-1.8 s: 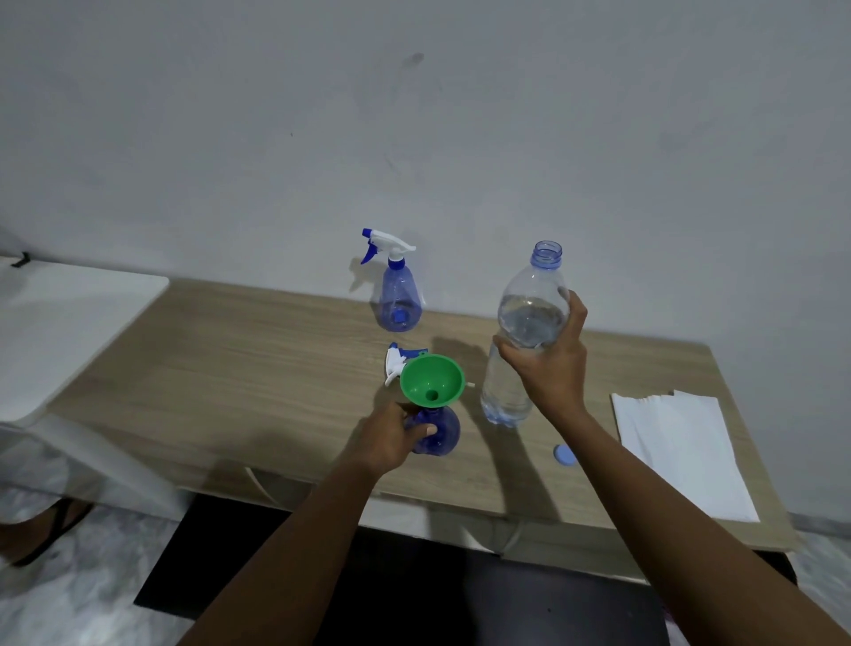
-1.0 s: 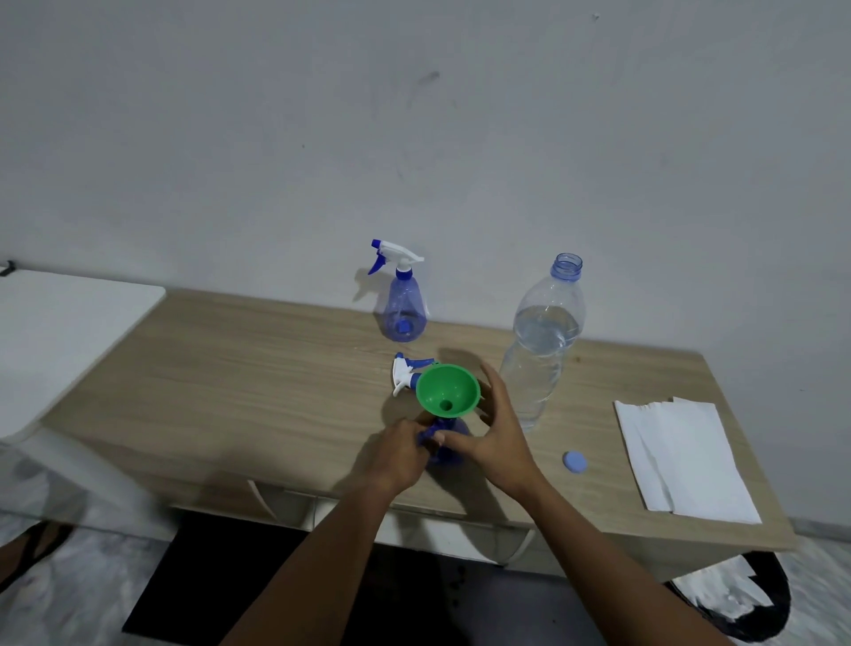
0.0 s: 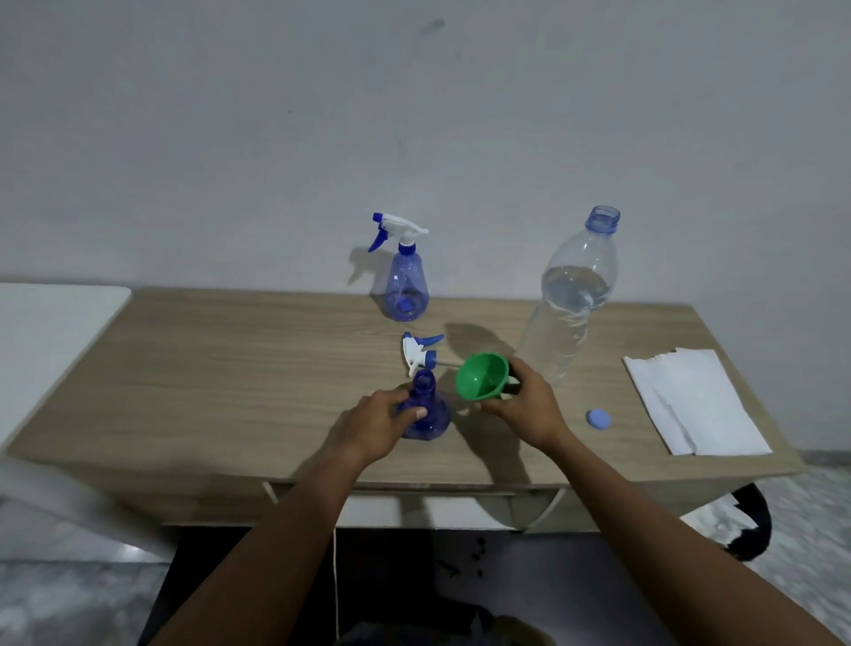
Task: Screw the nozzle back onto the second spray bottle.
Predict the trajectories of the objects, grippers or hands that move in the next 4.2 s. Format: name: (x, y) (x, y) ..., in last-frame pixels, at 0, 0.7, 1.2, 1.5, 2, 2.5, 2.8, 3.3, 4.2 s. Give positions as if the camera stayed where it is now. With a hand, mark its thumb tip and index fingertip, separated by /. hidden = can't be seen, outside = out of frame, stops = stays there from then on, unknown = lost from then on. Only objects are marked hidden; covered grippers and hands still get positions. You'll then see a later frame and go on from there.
green funnel: (484, 377) (462, 384) (442, 379) stops
round blue spray bottle: (425, 410) (412, 405) (405, 395) (404, 393) (404, 395) stops
white and blue spray nozzle: (418, 352) (418, 352) (413, 348) (411, 350) (414, 250) (418, 260) (401, 325) (403, 337) (405, 343)
left hand: (427, 406)/(426, 396) (411, 400)/(410, 380) (398, 395)/(400, 379) (398, 394)/(400, 377) (399, 391)/(398, 370) (398, 393)/(400, 373) (397, 395)/(401, 375) (398, 393)/(400, 376) (395, 394)/(398, 384)
right hand: (476, 410)/(488, 364) (460, 418)/(482, 357) (419, 365)/(424, 346) (421, 373)/(422, 361) (416, 289)/(413, 272) (409, 305)/(406, 288) (401, 358)/(394, 340) (404, 371)/(396, 355) (390, 381)/(408, 362)

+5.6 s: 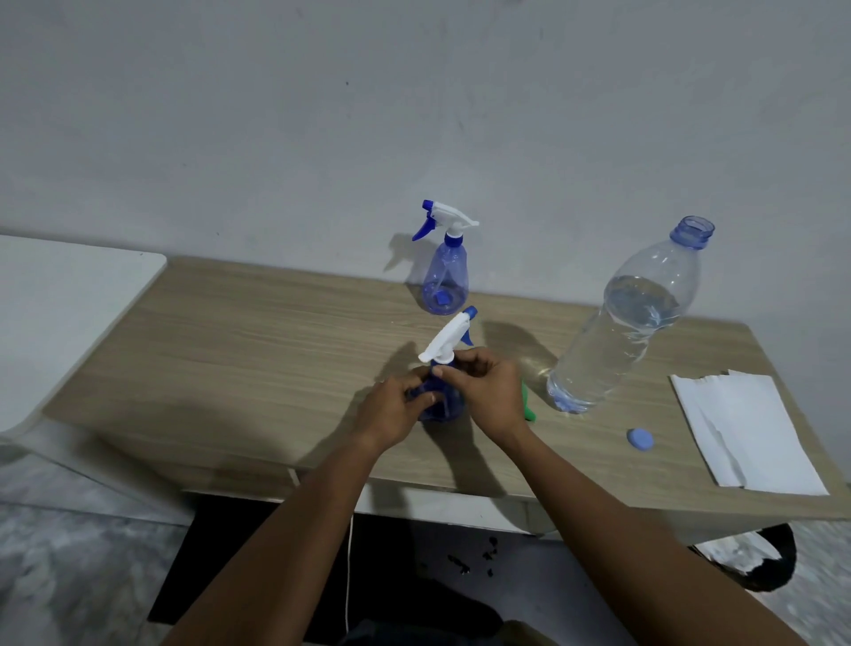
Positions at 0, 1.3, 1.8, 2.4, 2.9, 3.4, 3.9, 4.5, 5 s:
round blue spray bottle: (443, 400) (439, 401) (438, 404) (433, 405) (437, 406) (437, 405) (440, 405) (437, 418) (448, 456)
white and blue spray nozzle: (448, 337) (446, 339) (448, 343) (445, 342) (448, 344) (447, 347) (449, 347) (449, 355) (435, 369)
left hand: (435, 392)/(440, 382) (433, 395)/(437, 383) (431, 396)/(430, 398) (421, 399)/(429, 390) (424, 400)/(428, 390) (428, 402)/(431, 385) (430, 401)/(432, 383) (430, 411)/(430, 394) (440, 441)/(443, 433)
right hand: (437, 374)/(446, 366) (445, 375)/(437, 355) (430, 377)/(443, 365) (420, 383)/(460, 371) (424, 379)/(442, 362) (437, 380)/(443, 364) (446, 383)/(442, 362) (434, 392)/(452, 379) (432, 399)/(448, 378)

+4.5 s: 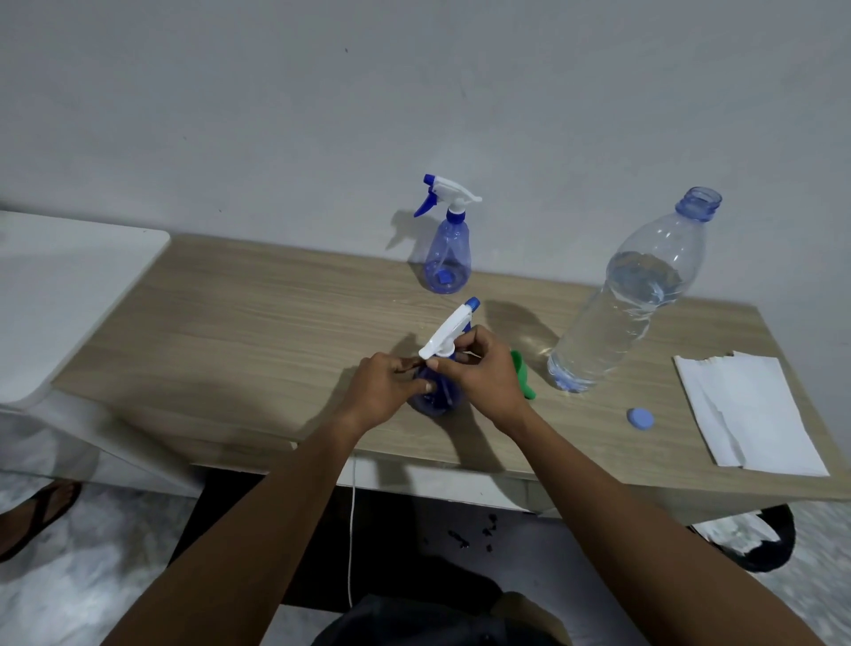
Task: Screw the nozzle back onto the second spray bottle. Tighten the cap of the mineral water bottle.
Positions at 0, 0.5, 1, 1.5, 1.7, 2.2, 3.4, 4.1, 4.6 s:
round blue spray bottle: (436, 393) (446, 431) (438, 446) (439, 445) (439, 441) (438, 440) (495, 294) (499, 266) (514, 262)
white and blue spray nozzle: (448, 330) (434, 345) (446, 357) (444, 357) (445, 354) (446, 353) (505, 246) (508, 223) (513, 218)
left hand: (429, 387)/(429, 369) (439, 415)/(441, 408) (436, 425)/(436, 423) (434, 424)/(435, 422) (435, 421)/(437, 420) (434, 418)/(437, 419) (479, 305)/(486, 285) (489, 281)/(486, 265) (515, 310)/(508, 290)
right hand: (433, 367)/(451, 355) (430, 373)/(448, 353) (434, 381)/(429, 377) (435, 381)/(429, 380) (437, 378)/(429, 376) (437, 378)/(429, 376) (503, 286)/(501, 260) (512, 279)/(520, 268) (544, 343)/(541, 328)

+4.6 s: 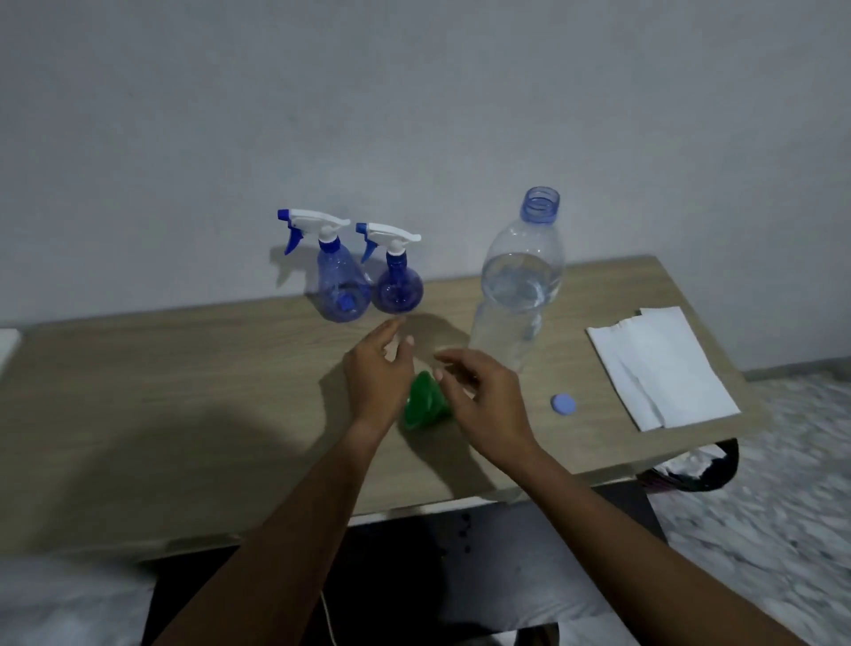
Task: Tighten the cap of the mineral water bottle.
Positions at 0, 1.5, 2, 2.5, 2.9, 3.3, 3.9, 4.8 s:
clear plastic water bottle: (516, 290) (536, 315) (530, 315) (531, 316) (532, 317) (533, 318) (532, 317) (526, 305)
blue bottle cap: (564, 404) (551, 200) (548, 202) (555, 205) (551, 205) (558, 205) (554, 203) (547, 202)
left hand: (410, 338)/(400, 316) (567, 278)/(509, 223) (556, 277)/(504, 222) (557, 277)/(501, 225) (550, 281)/(507, 225) (549, 280)/(512, 225) (546, 280)/(504, 227) (463, 391)/(453, 358)
right hand: (442, 372)/(437, 356) (562, 201)/(535, 185) (541, 211)/(541, 208) (554, 205)/(531, 199) (542, 209)/(545, 201) (538, 214)/(552, 208) (531, 208)/(548, 195) (509, 328)/(545, 249)

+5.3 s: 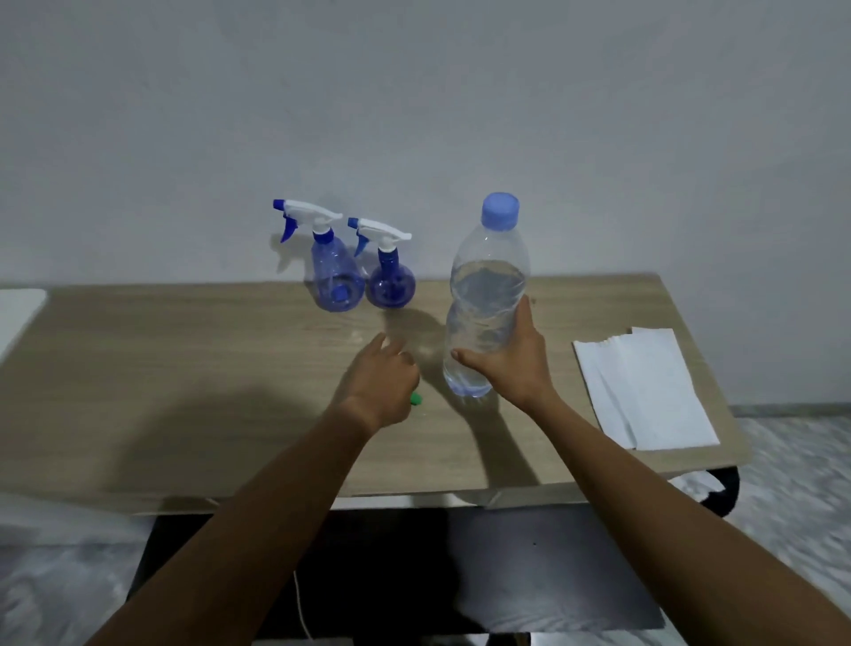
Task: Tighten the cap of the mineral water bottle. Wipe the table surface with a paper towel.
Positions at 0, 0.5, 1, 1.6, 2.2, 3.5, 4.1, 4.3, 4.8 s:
clear plastic water bottle: (484, 301) (503, 213) stops
green funnel: (414, 397) (447, 299) (447, 286) (441, 290) stops
blue bottle cap: (500, 210) (517, 118) stops
white paper towel: (652, 388) (652, 388) (652, 388) (652, 388) (625, 376) (655, 375) (625, 350) (514, 361) (309, 329)
left hand: (411, 395)/(408, 381) (443, 287)/(439, 280) (440, 275)/(437, 279) (572, 394)/(567, 372) (645, 427)/(632, 395) (642, 416)/(630, 373) (591, 406)/(581, 376) (466, 398)/(454, 374) (301, 432)/(294, 385)
right hand: (454, 351)/(496, 300) (475, 258)/(514, 221) (466, 254)/(507, 204) (625, 379)/(629, 362) (680, 416)/(690, 403) (727, 386)/(715, 397) (671, 368)/(662, 347) (534, 371)/(519, 356) (326, 340)/(311, 329)

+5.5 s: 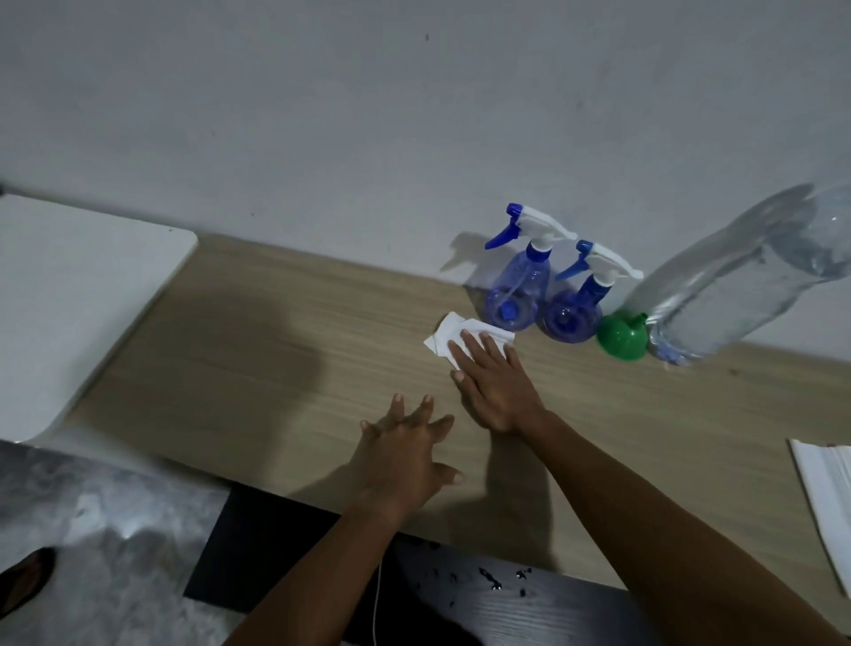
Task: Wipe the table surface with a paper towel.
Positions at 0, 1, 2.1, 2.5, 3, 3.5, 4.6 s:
white paper towel: (463, 338) (506, 461) (596, 435) (607, 515) (582, 547) (582, 561) (471, 400)
left hand: (463, 472)/(452, 409) (469, 513)/(450, 447) (560, 567)/(542, 452) (559, 566)/(543, 451) (535, 575)/(508, 484) (469, 558)/(458, 467) (461, 546)/(436, 440)
right hand: (458, 371)/(455, 339) (519, 521)/(489, 489) (602, 487)/(580, 443) (616, 571)/(585, 514) (623, 532)/(593, 527) (553, 512)/(533, 507) (468, 432)/(462, 394)

